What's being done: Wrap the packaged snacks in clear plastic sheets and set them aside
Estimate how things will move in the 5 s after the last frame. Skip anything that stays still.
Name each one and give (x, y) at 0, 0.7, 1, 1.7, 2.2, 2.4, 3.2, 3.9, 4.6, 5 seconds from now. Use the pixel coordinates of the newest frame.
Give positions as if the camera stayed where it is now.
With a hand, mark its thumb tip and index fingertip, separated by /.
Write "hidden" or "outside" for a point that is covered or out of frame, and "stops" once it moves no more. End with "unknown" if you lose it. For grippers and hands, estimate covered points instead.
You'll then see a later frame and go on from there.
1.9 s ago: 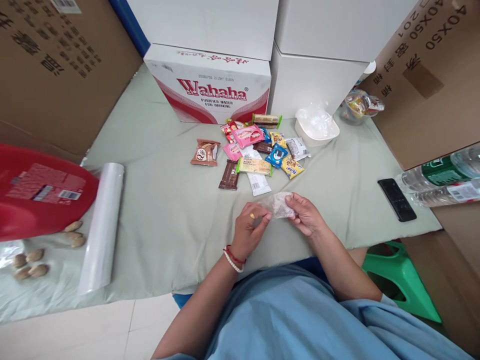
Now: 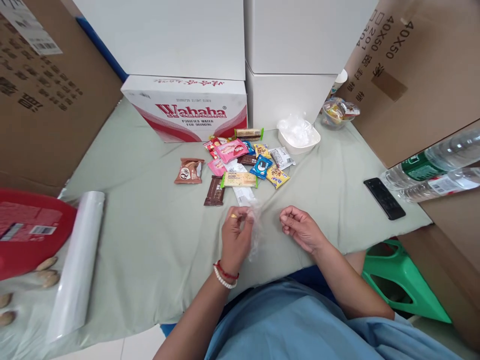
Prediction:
clear plastic sheet: (253, 228) (254, 235) (258, 236) (257, 235) (259, 238) (265, 238) (246, 240) (255, 240) (260, 245) (254, 247)
left hand: (251, 213)/(252, 214) (235, 215)/(231, 219) (244, 220)/(242, 222) (231, 227)/(236, 222) (232, 251)/(226, 223) (251, 237)/(239, 217) (192, 259)/(175, 261) (243, 238)/(240, 217) (231, 238)/(227, 218) (234, 239)/(227, 218)
right hand: (282, 217)/(283, 219) (283, 213)/(283, 218) (269, 228)/(268, 216) (277, 212)/(278, 211) (288, 218)/(292, 220) (295, 211)/(293, 211) (287, 210)/(290, 208) (284, 271)/(270, 247) (286, 219)/(278, 214) (243, 188)/(238, 176)

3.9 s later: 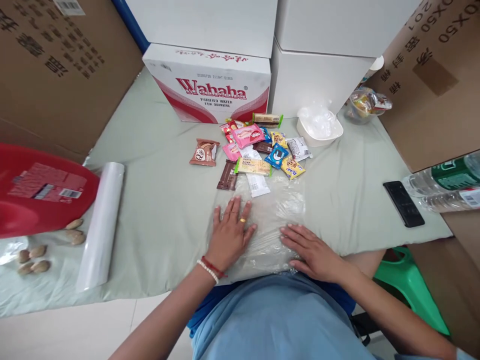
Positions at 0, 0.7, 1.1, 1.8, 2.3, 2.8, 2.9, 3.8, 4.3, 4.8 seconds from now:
green-edged wafer packet: (253, 167) (253, 167) (251, 167) (263, 223) (287, 212) (261, 224) (259, 222) (264, 224) stops
green-edged wafer packet: (267, 120) (267, 120) (267, 120) (267, 120) (267, 120) (267, 120) (267, 120) (277, 156) (256, 221) (259, 223)
left hand: (253, 224)/(251, 203) (241, 223)/(238, 203) (244, 224)/(238, 203) (239, 221)/(239, 202) stops
right hand: (291, 261)/(279, 237) (297, 211)/(289, 206) (256, 175)/(252, 163) (268, 227)/(263, 211) (287, 221)/(282, 205) (263, 234)/(256, 220) (262, 236)/(257, 221) (284, 156)/(282, 150) (259, 233)/(254, 210) (263, 232)/(254, 216)

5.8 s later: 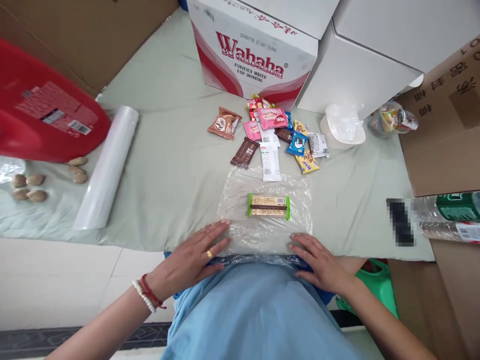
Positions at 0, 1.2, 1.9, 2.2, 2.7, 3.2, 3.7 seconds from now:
clear plastic sheet: (265, 218) (264, 196) (259, 206) (261, 206) (275, 207) (270, 206) (254, 203)
green-edged wafer packet: (269, 209) (273, 205) (260, 207) (267, 207) (272, 205) (265, 207) (254, 204)
green-edged wafer packet: (269, 205) (274, 202) (261, 204) (268, 204) (273, 203) (266, 204) (255, 201)
left hand: (222, 258)/(232, 241) (266, 211)/(275, 204) (245, 202)/(250, 204) (234, 176)/(229, 181) (258, 207)/(257, 205) (262, 222)/(268, 202) (263, 226)/(268, 213)
right hand: (297, 265)/(290, 247) (277, 177)/(279, 165) (275, 219)/(268, 222) (272, 225)/(257, 224) (266, 233)/(256, 219) (293, 209)/(294, 208) (263, 199)/(263, 203)

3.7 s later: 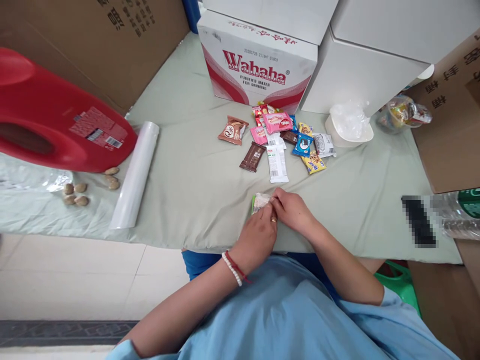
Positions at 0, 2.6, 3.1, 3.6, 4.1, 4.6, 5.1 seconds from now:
clear plastic sheet: (263, 203) (397, 103) (407, 100) stops
green-edged wafer packet: (263, 204) (397, 105) (406, 103) stops
green-edged wafer packet: (263, 201) (398, 102) (407, 98) stops
clear plastic sheet: hidden hidden hidden (355, 118) (367, 112) (287, 211) (284, 215)
right hand: (271, 199)/(271, 203) (423, 88)/(421, 98) (408, 111)/(397, 122) (356, 125)/(359, 120) (372, 113)/(373, 116) (296, 208)/(293, 206) (307, 203)/(308, 204)

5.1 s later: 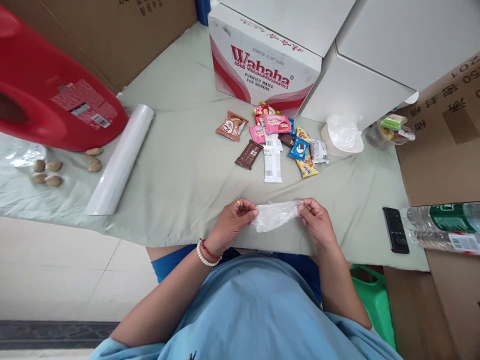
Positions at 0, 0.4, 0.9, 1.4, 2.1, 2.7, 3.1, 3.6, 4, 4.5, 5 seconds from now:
clear plastic sheet: (276, 215) (276, 212) (272, 220) (269, 214) (273, 209) (275, 212) (279, 227) (283, 223) (281, 212) (276, 207) (259, 209)
left hand: (261, 212)/(254, 212) (247, 203)/(242, 203) (246, 207)/(248, 199) (288, 243)/(287, 231) (265, 216)/(265, 218) (263, 227)/(264, 228) (269, 223)/(268, 241) (264, 212)/(259, 218) (245, 202)/(241, 207) (237, 214)/(234, 216) (230, 241)/(230, 244)
right hand: (298, 205)/(299, 207) (308, 216)/(305, 215) (299, 210)/(296, 205) (295, 220)/(299, 226) (301, 220)/(303, 225) (303, 217)/(304, 221) (306, 220)/(305, 224) (311, 218)/(305, 219) (328, 205)/(327, 203) (311, 213)/(319, 189) (290, 230)/(269, 221)

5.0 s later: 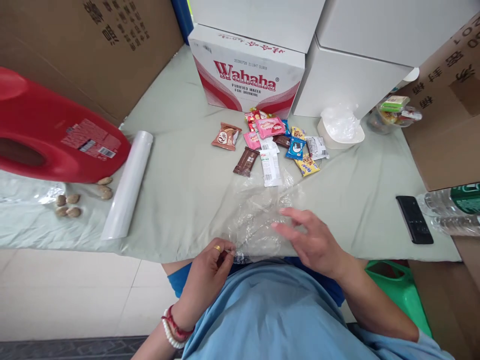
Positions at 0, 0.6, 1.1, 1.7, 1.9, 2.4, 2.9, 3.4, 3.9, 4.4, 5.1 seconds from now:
clear plastic sheet: (261, 215) (271, 208) (283, 216) (286, 214) (282, 215) (278, 224) (274, 226) stops
white snack packets: (271, 167) (271, 167) (271, 167) (271, 167) (271, 167) (271, 167) (270, 162) (260, 124) (258, 130) (303, 126) (270, 213)
pink snack packet: (270, 127) (270, 127) (270, 127) (270, 127) (270, 127) (270, 127) (270, 127) (278, 118) (285, 123) stops
left hand: (235, 251)/(237, 253) (300, 227)/(302, 238) (250, 223)/(248, 218) (245, 207)/(248, 199) (263, 207)/(265, 202) (263, 217)/(255, 193) (263, 222)/(259, 197) (263, 221)/(259, 197) (263, 220)/(259, 196) (260, 216)/(259, 195) (245, 208)/(245, 190)
right hand: (292, 233)/(269, 227) (282, 252)/(277, 254) (313, 243)/(308, 228) (240, 258)/(233, 238) (234, 260)/(230, 245) (295, 185)/(291, 182) (270, 174)/(279, 167) (260, 136)/(269, 132) (259, 141)/(267, 133) (299, 137)/(300, 124) (275, 225)/(271, 198)

